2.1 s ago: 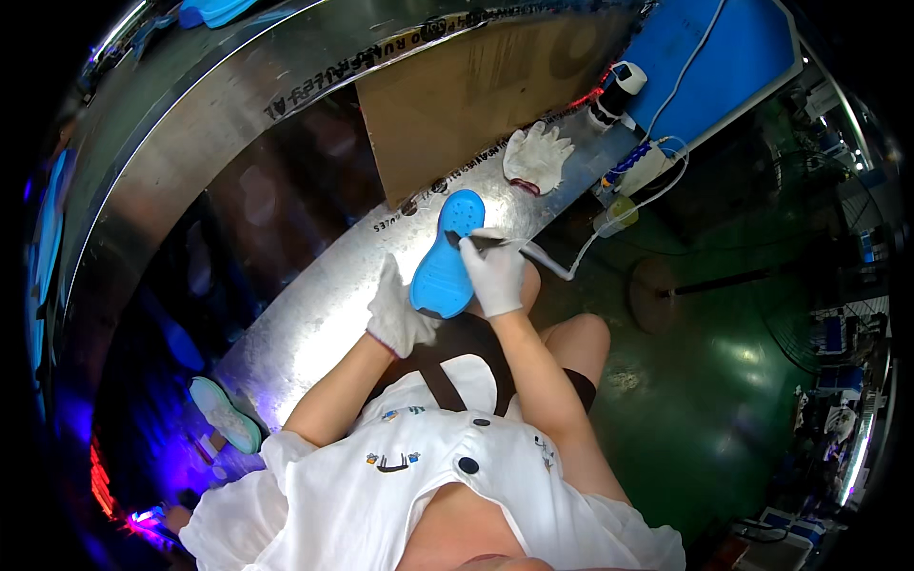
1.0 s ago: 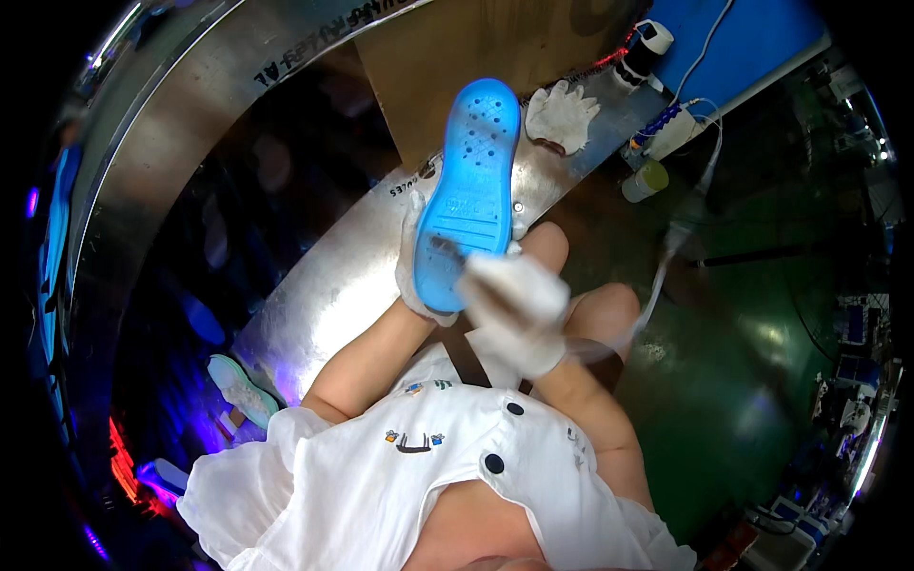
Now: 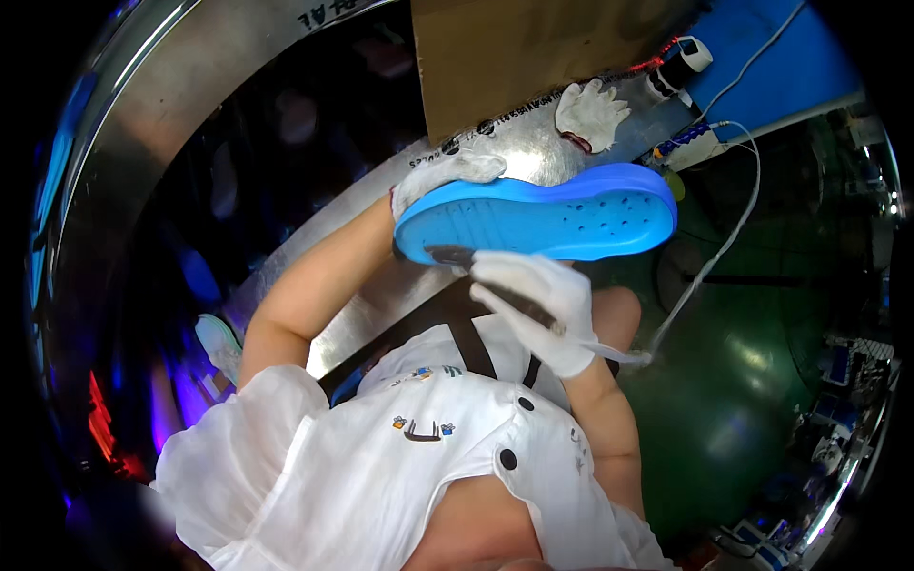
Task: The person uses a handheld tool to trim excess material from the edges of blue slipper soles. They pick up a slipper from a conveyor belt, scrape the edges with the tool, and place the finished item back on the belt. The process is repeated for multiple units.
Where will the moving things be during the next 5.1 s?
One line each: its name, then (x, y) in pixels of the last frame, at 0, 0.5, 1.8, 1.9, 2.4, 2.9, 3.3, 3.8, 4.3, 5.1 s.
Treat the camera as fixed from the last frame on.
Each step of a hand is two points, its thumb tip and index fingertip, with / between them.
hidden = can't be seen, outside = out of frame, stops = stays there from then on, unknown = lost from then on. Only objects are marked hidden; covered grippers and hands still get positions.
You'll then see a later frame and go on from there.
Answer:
black brush tool with tube: (503, 293) (530, 296) (582, 326) (579, 324) (530, 297) (624, 262) (607, 250) (575, 210) (549, 264) (473, 322)
blue slipper sole: (531, 220) (520, 231) (441, 147) (312, 40) hidden hidden hidden hidden hidden hidden
blue slipper sole: hidden hidden hidden hidden hidden (388, 115) (481, 211) (508, 200) (519, 194) (496, 172)
left hand: (478, 148)/(511, 170) (481, 152)/(506, 173) (380, 156)/(440, 147) (270, 87)/(328, 45) unknown
right hand: (484, 296)/(483, 274) (506, 306)/(505, 285) (541, 337)/(561, 305) (540, 332)/(561, 303) (513, 304)/(514, 284) (621, 260)/(624, 243) (612, 249)/(608, 240) (534, 193)/(546, 184) (503, 258)/(514, 240) (471, 299)/(475, 288)

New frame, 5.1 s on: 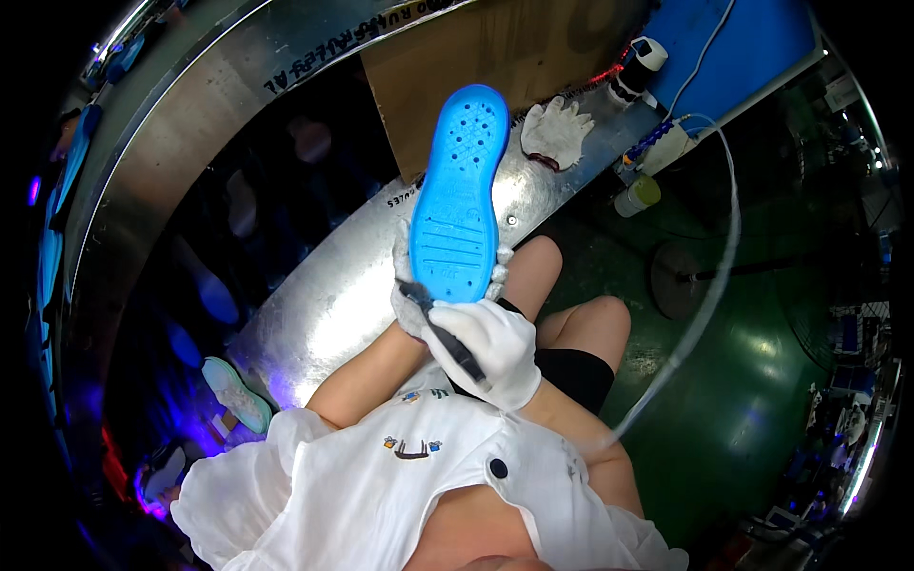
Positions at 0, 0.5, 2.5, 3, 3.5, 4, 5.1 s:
black brush tool with tube: (448, 340) (509, 269) (495, 351) (504, 364) (509, 340) (540, 334) (511, 260)
blue slipper sole: (460, 197) (464, 203) (499, 258) (476, 243) (461, 217) (410, 154) hidden
left hand: (399, 217)/(485, 218) (395, 228)/(466, 211) (447, 189)/(470, 202) (469, 173)/(489, 187) (419, 152)/(436, 170) (293, 129)/(361, 127) (251, 191)/(241, 178)
right hand: (445, 319)/(446, 308) (487, 271)/(495, 252) (470, 342)/(457, 321) (500, 338)/(476, 321) (519, 329)/(500, 315) (516, 328)/(511, 315) (489, 262)/(498, 249)

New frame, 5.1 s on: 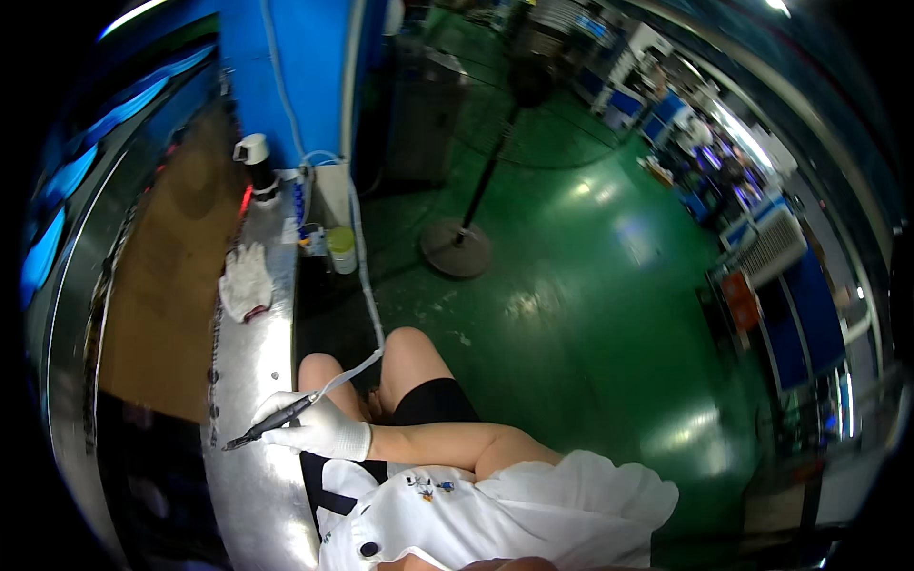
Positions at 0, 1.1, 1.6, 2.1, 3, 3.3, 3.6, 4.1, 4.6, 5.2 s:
black brush tool with tube: (274, 421) (272, 383) (271, 479) (285, 481) (308, 500) (308, 482) (292, 456) (295, 444) (270, 423) (277, 442)
blue slipper sole: hidden (241, 421) (229, 417) (210, 423) (234, 422) (236, 445) (235, 439) (212, 447) (196, 427) hidden
left hand: (139, 529)/(129, 526) (241, 453)/(271, 414) (235, 466)/(258, 419) (215, 470)/(249, 413) (196, 434)/(232, 401) (205, 432)/(233, 421) (199, 415)/(228, 415) (176, 426)/(215, 430) (196, 457)/(233, 413) unknown
right hand: (266, 437)/(261, 425) (260, 404)/(260, 394) (270, 481)/(256, 474) (280, 481)/(263, 476) (311, 495)/(289, 497) (308, 485)/(282, 486) (297, 464)/(271, 463) (298, 451)/(272, 451) (262, 435)/(240, 430) (278, 456)/(263, 434)

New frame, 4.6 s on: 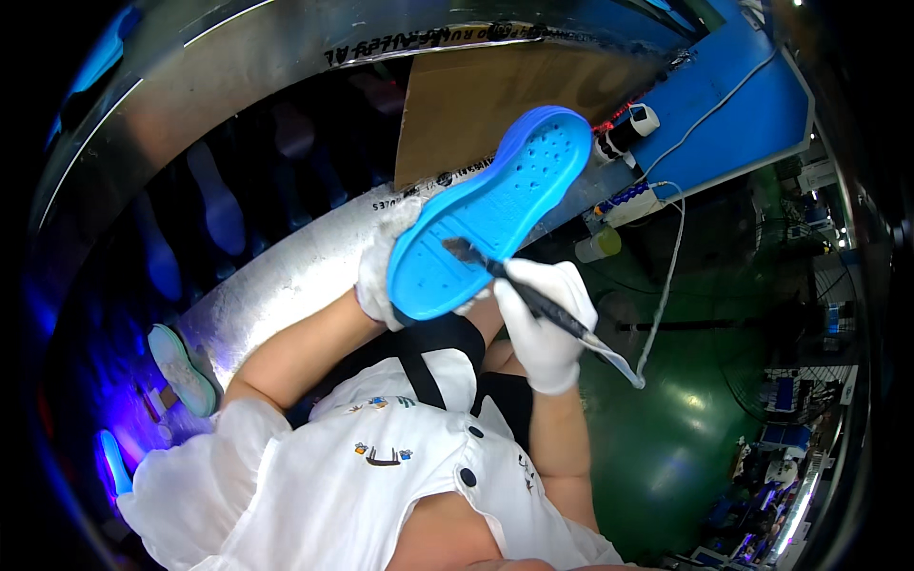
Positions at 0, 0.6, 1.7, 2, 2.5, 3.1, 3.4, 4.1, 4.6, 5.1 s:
black brush tool with tube: (531, 297) (525, 315) (500, 252) (464, 282) (525, 276) (483, 301) (500, 281) (440, 357) (460, 361) (481, 359)
blue slipper sole: hidden hidden (434, 251) (439, 239) (463, 243) (444, 214) (439, 205) (481, 278) (476, 266) (471, 240)
right hand: (501, 288)/(510, 269) (506, 320)/(526, 299) (490, 251)/(493, 252) (440, 266)/(448, 260) (501, 261)/(501, 259) (448, 300)/(461, 288) (471, 279)/(484, 267) (435, 355)/(429, 337) (458, 358)/(443, 337) (489, 347)/(474, 331)

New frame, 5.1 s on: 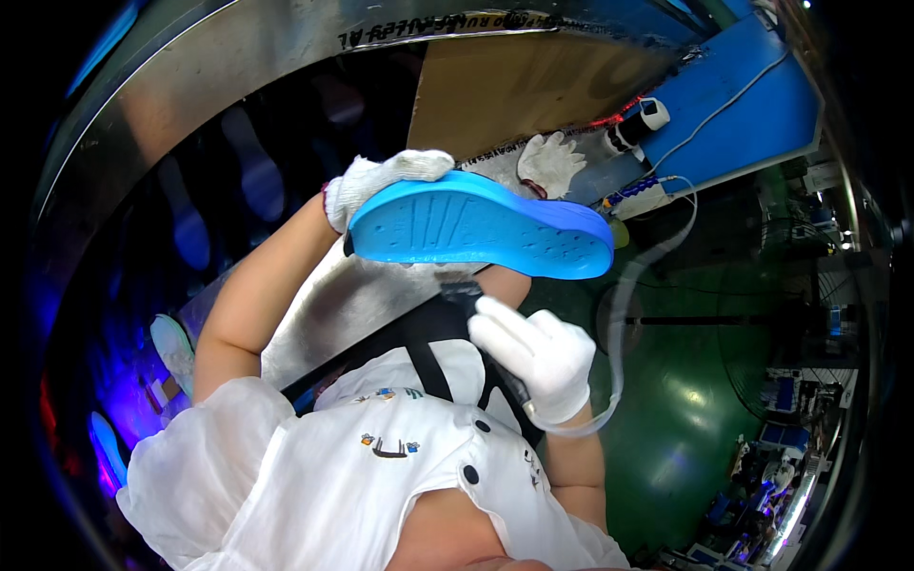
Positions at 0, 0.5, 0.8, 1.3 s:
black brush tool with tube: (493, 350) (532, 338) (530, 322) (493, 319)
blue slipper sole: (480, 228) (459, 201) outside outside
left hand: (449, 156)/(449, 181) (385, 141)/(407, 164) (189, 4)/outside unknown
right hand: (500, 337)/(486, 321) (515, 337)/(517, 315) (500, 329)/(522, 306) (475, 321)/(484, 305)

